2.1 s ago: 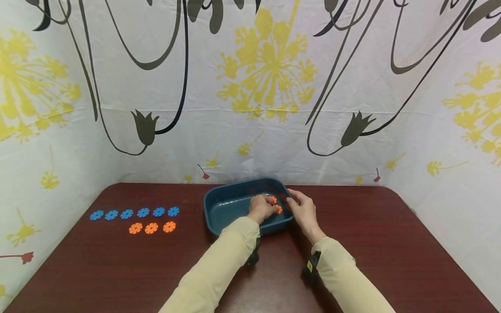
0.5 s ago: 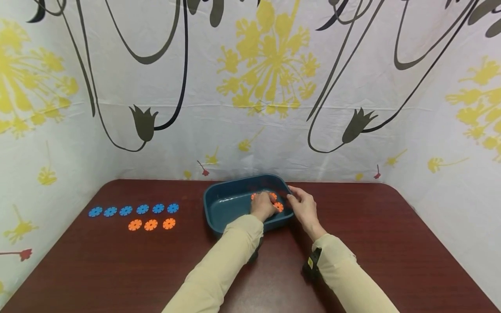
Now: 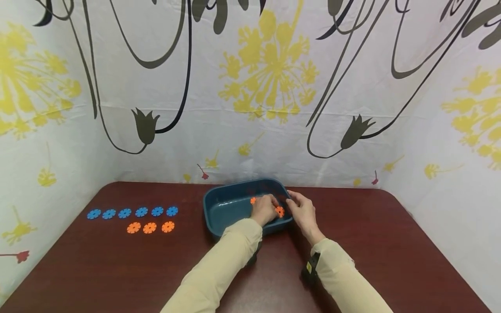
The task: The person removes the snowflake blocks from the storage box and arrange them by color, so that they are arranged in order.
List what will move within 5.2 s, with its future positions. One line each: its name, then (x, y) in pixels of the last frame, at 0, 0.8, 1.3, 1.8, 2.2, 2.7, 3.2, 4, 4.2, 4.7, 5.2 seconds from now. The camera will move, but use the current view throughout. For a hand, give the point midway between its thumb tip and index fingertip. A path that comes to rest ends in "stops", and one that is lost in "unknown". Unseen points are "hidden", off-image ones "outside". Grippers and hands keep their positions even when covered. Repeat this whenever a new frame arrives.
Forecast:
orange snowflake block: (279, 211) (272, 202) (262, 199) (236, 197) (203, 198) (163, 209) (128, 221) (113, 227) stops
left hand: (283, 211) (278, 203) (267, 199) (239, 195) (205, 196) (165, 206) (132, 217) (117, 224) stops

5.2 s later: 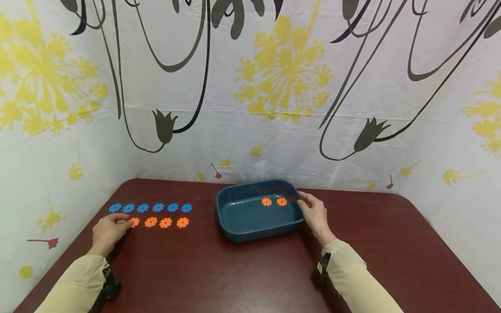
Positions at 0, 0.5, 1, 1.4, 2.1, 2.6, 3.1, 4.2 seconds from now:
left hand: (134, 221) (150, 207) (194, 190) (234, 188) (267, 190) (273, 192) (272, 194) (270, 199)

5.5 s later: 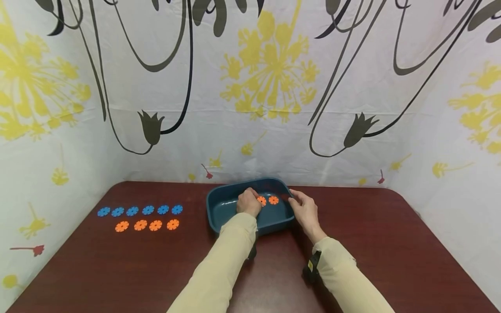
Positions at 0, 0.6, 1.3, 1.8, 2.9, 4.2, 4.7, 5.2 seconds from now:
orange snowflake block: (261, 201) (265, 198) (258, 193) (234, 191) (152, 204) (104, 223) stops
left hand: (263, 201) (268, 198) (261, 191) (237, 190) (154, 201) (107, 222) (104, 225) (103, 225)

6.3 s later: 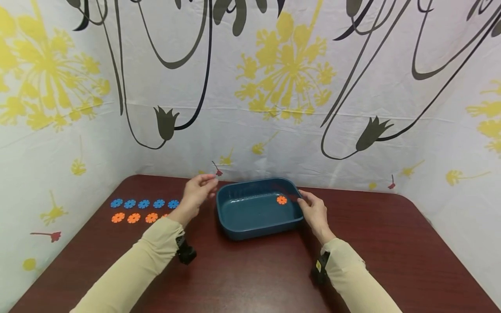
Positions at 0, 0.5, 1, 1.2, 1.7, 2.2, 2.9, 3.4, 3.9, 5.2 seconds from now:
left hand: (220, 178) (260, 182) (277, 188) (280, 189) (283, 191) (284, 193) (285, 198) (285, 199) (286, 202) (289, 201)

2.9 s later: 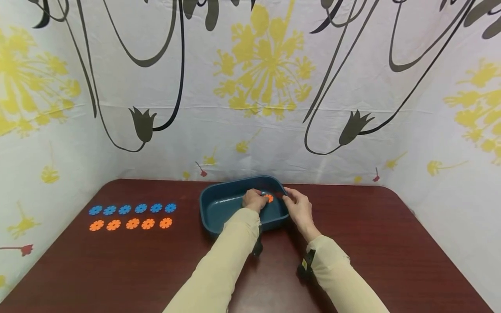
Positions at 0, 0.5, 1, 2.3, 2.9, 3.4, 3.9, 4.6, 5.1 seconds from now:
orange snowflake block: (268, 198) (269, 198) (270, 199) (271, 199) (267, 193) (247, 190) (217, 193) (176, 201) (148, 204)
left hand: (270, 196) (270, 197) (272, 200) (274, 199) (271, 191) (250, 188) (219, 191) (177, 198) (150, 201)

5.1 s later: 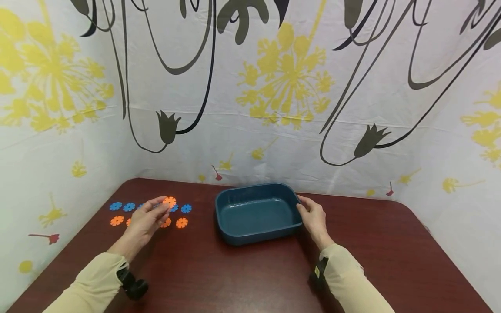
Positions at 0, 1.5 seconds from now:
orange snowflake block: (169, 203) (100, 214)
left hand: (171, 200) (104, 214)

